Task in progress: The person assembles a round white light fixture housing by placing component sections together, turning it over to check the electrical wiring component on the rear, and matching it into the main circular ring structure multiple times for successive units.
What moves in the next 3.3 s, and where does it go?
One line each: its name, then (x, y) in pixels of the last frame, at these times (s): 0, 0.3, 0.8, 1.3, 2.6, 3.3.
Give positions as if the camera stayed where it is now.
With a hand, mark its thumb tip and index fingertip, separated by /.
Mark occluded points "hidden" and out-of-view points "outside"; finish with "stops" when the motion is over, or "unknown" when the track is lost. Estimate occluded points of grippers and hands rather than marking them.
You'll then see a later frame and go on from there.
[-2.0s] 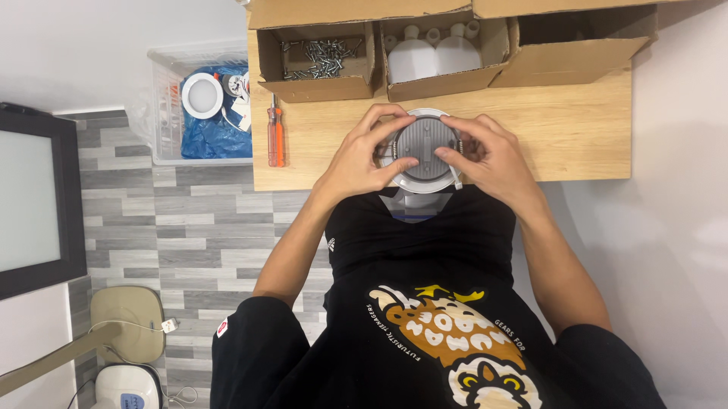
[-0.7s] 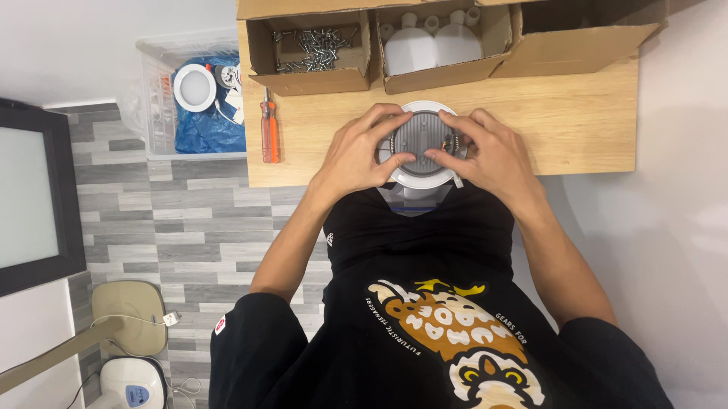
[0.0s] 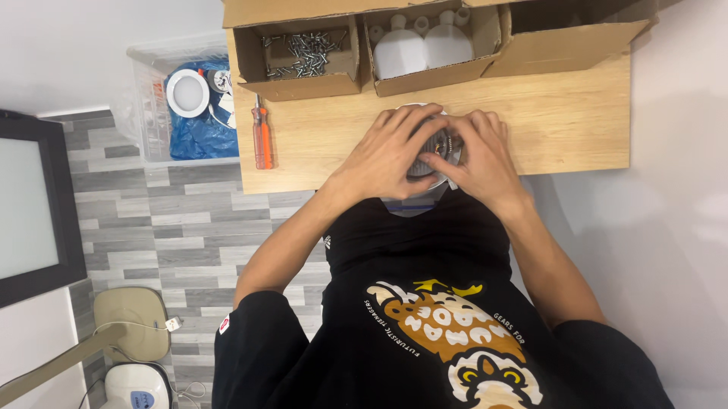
round downlight with grey ribbed back and white wire: (430, 150) (428, 144) (426, 146) (446, 178) (440, 170) (402, 163)
left hand: (432, 182)/(449, 123) (435, 178)/(451, 130) (442, 173)/(448, 130) (454, 202)/(450, 136) (434, 187)/(440, 127) (390, 193)/(392, 122)
right hand: (425, 159)/(442, 128) (426, 161)/(455, 126) (496, 121)/(482, 115) (440, 247)/(475, 129) (426, 211)/(460, 112) (386, 228)/(424, 104)

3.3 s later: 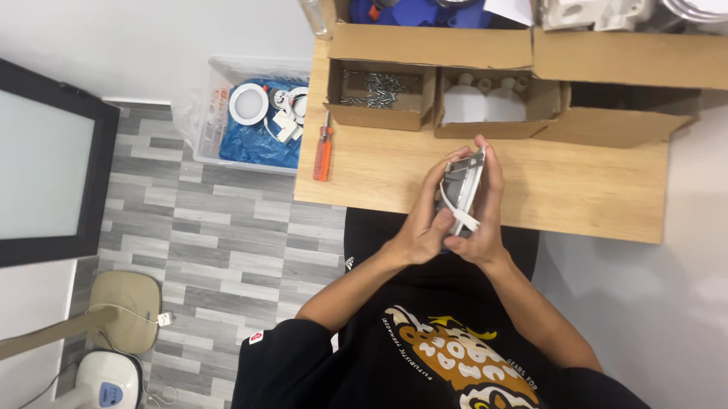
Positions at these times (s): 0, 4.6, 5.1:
round downlight with grey ribbed back and white wire: (462, 193) (253, 138) (253, 138)
white trim ring: hidden outside (510, 168)
left hand: (451, 215)/(459, 156) (469, 222)/(477, 209) (493, 232)/(490, 189)
right hand: (435, 249)/(488, 147) outside (546, 190)/(534, 174)

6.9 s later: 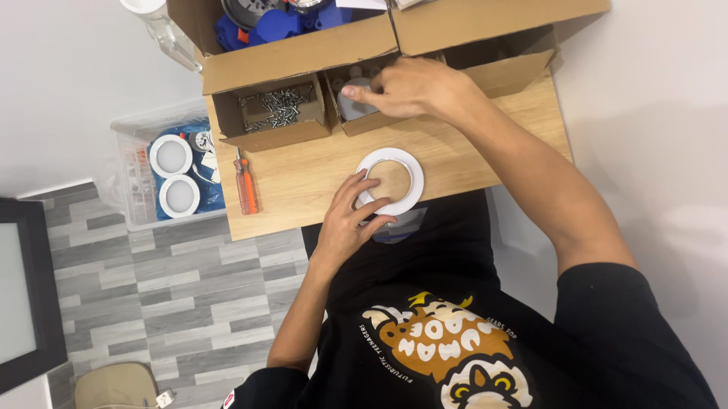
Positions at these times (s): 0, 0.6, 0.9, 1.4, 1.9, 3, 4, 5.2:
white diffuser disc: hidden (398, 37) (431, 84) (393, 182) stops
left hand: (394, 219)/(389, 202) (397, 218)/(389, 200) (385, 213)/(374, 188) (414, 211)/(395, 173) (401, 202)/(385, 168) (398, 206)/(394, 198) (399, 203)/(394, 199) (250, 10)/(223, 38)
right hand: (344, 90)/(381, 109) (385, 85)/(407, 73) (452, 84)/(463, 85) (413, 181)/(421, 175) (429, 168)/(435, 161) (430, 167)/(432, 164) (402, 200)/(397, 188) (407, 197)/(407, 189)

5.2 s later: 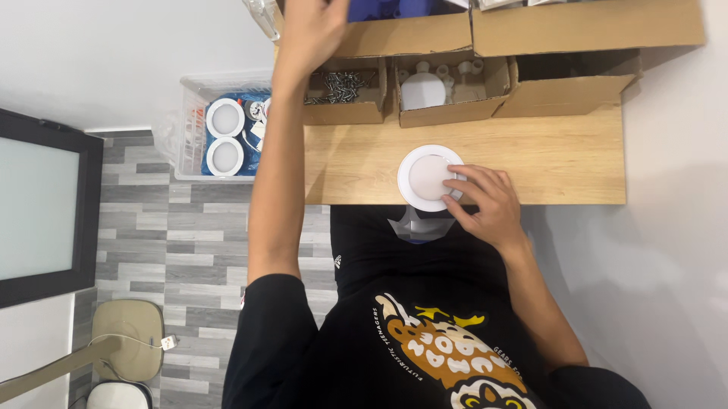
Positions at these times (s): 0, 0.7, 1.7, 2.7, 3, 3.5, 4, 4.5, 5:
grey light housing with orange clips and black wire: hidden (433, 170) (436, 172) (435, 177) (435, 177) (441, 178) stops
left hand: outside/(311, 8) (415, 166)/(427, 149) (431, 173)/(432, 144) (430, 177)/(430, 156) (427, 176)/(429, 157) (432, 181)/(445, 160) (445, 201)/(457, 159) (449, 198)/(458, 160) (447, 200)/(459, 166)
right hand: (445, 193)/(447, 185) (479, 176)/(481, 144) (450, 173)/(459, 157) (446, 178)/(454, 166) (445, 179)/(454, 166) (444, 178)/(454, 168) (446, 183)/(455, 172) (466, 176)/(468, 162) (466, 175)/(468, 162)

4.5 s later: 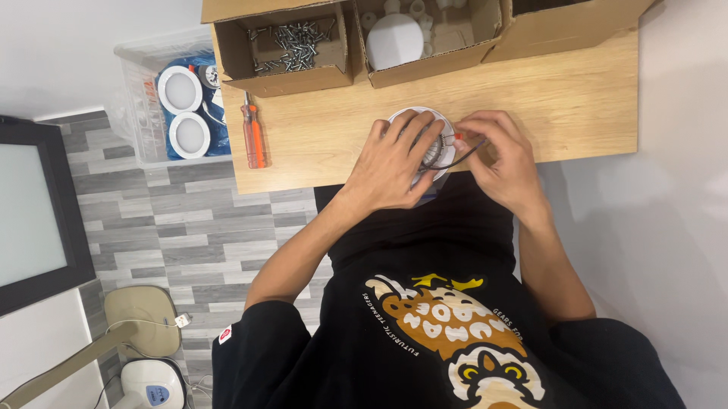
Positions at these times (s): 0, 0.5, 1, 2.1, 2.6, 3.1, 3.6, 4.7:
white trim ring: (421, 144) (421, 146) (452, 174) (451, 180) (452, 186) (334, 202) (139, 139) (196, 138)
white diffuser disc: hidden hidden hidden hidden hidden (340, 201) (143, 138) (197, 138)
grey light housing with orange clips and black wire: (425, 148) (425, 148) (432, 176) (434, 176) (434, 187) (311, 194) hidden hidden
left hand: (437, 168)/(444, 123) (435, 170)/(446, 128) (448, 200)/(447, 143) (440, 205)/(442, 148) (451, 235)/(440, 151) (304, 245)/(301, 177) (103, 163)/(121, 142) (199, 140)/(192, 138)
right hand: (453, 142)/(456, 125) (454, 141)/(455, 125) (445, 235)/(481, 121) (457, 216)/(458, 118) (468, 210)/(447, 119) (388, 248)/(373, 211) (323, 338)/(340, 338) (354, 276)/(348, 276)

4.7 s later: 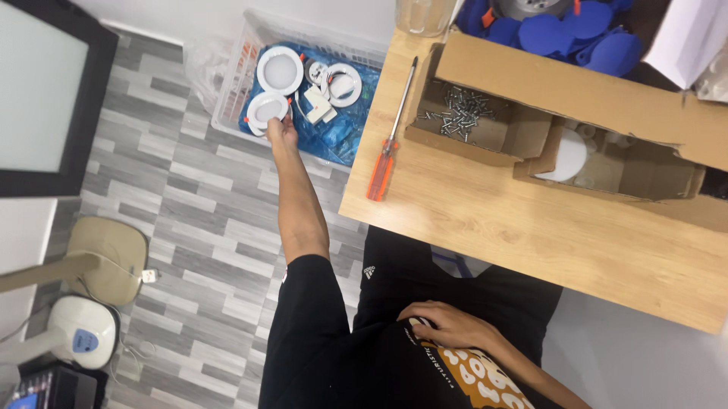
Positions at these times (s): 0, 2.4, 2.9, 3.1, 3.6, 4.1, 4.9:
white trim ring: (268, 112) (321, 140) stops
white diffuser disc: (268, 112) (321, 140) stops
grey LED housing with orange clips: hidden (511, 185) (464, 211) (463, 210) (464, 208) (476, 214) (476, 214)
white trim ring: hidden hidden (644, 248) (574, 247) (551, 235) (571, 244) (555, 236)
left hand: (279, 118)/(270, 112) (510, 160)/(527, 157) (459, 195)/(467, 190) (456, 193)/(466, 187) (457, 192)/(464, 184) (537, 290)/(547, 285) (539, 288)/(545, 288)

